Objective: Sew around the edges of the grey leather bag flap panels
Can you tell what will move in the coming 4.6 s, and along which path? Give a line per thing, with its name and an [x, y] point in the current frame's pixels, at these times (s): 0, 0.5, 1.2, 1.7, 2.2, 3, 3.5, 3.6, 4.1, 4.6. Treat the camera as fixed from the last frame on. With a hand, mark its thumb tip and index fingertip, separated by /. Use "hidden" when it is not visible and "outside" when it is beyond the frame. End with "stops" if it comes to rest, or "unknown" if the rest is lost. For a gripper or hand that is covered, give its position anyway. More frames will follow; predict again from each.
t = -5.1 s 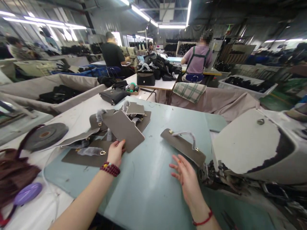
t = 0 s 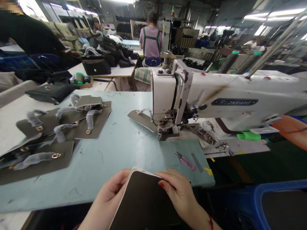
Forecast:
grey leather flap panel with wrapped handle: [143, 204] [144, 203] [150, 210] [152, 207] [153, 210] [145, 182] [142, 171] [142, 172] [143, 153] [145, 135]
left hand: [135, 179]/[138, 177] [134, 183]/[140, 181] [146, 191]/[150, 195] [149, 189]/[151, 195] [148, 190]/[154, 195] unknown
right hand: [160, 182]/[153, 176] [161, 184]/[153, 182] [153, 188]/[149, 194] [153, 188]/[150, 196] [157, 189]/[150, 194] [162, 179]/[158, 169] [161, 186]/[161, 201] [158, 186]/[155, 202] [156, 167]/[154, 184] [156, 140]/[153, 153]

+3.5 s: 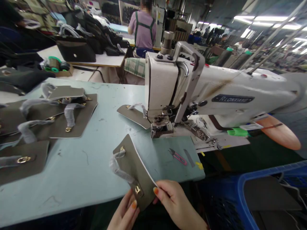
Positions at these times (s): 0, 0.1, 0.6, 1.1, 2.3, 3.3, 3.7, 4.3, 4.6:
grey leather flap panel with wrapped handle: [134, 171] [134, 173] [134, 153] [137, 135] [138, 133] [141, 130] [142, 130] [138, 129] [134, 126]
right hand: [155, 186]/[155, 201] [152, 187]/[149, 203] [150, 167]/[147, 184] [150, 137]/[146, 151] [156, 131]/[147, 140] [154, 132]/[149, 142] [153, 131]/[147, 142] [150, 131]/[144, 138] [150, 132]/[145, 140]

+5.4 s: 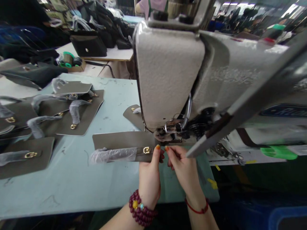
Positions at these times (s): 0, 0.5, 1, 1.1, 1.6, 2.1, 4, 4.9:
grey leather flap panel with wrapped handle: [134, 117] [134, 117] [101, 102] [87, 106] hidden hidden hidden hidden
grey leather flap panel with wrapped handle: [125, 147] [132, 149] [132, 149] [132, 149] [132, 149] [135, 147] [122, 146] [120, 146]
pink thread snips: [189, 169] [188, 169] [156, 154] [146, 140] [177, 175] [193, 167] stops
left hand: [159, 147]/[161, 150] [138, 124]/[136, 122] [94, 93]/[95, 94] [77, 99]/[78, 100] unknown
right hand: [169, 147]/[166, 153] [189, 170]/[183, 166] [158, 159]/[158, 154] [149, 146]/[151, 143] [175, 175]/[170, 174] [163, 157]/[159, 150] [164, 147]/[154, 155] [157, 150]/[149, 150]

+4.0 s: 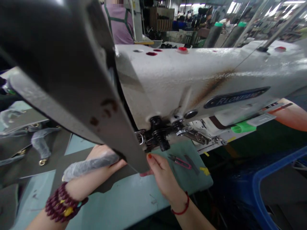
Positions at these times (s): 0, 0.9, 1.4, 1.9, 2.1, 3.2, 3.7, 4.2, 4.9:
grey leather flap panel with wrapped handle: [103, 167] [102, 168] [103, 166] [116, 156] [112, 161] [100, 162] [98, 161] [100, 176] [111, 181]
left hand: [130, 157]/[130, 153] [132, 155]/[128, 151] [129, 148]/[132, 144] [122, 150]/[123, 153] [130, 181]/[136, 176] [134, 154]/[132, 168] unknown
right hand: [147, 154]/[140, 165] [142, 159]/[135, 161] [140, 152]/[136, 163] [139, 147]/[136, 160] [139, 148]/[138, 163] [139, 148]/[138, 164] [139, 149]/[135, 159] [141, 154]/[138, 165] [131, 151]/[126, 159]

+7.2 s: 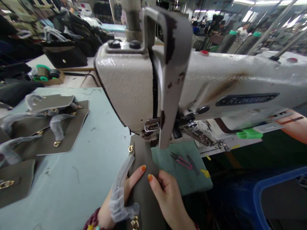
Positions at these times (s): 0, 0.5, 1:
grey leather flap panel with wrapped handle: [143, 185] [143, 175] [139, 164]
left hand: [140, 184]/[143, 166] [140, 167]/[141, 148] [138, 151]/[142, 140]
right hand: [151, 174]/[150, 187] [148, 158]/[153, 170] [146, 147]/[150, 160]

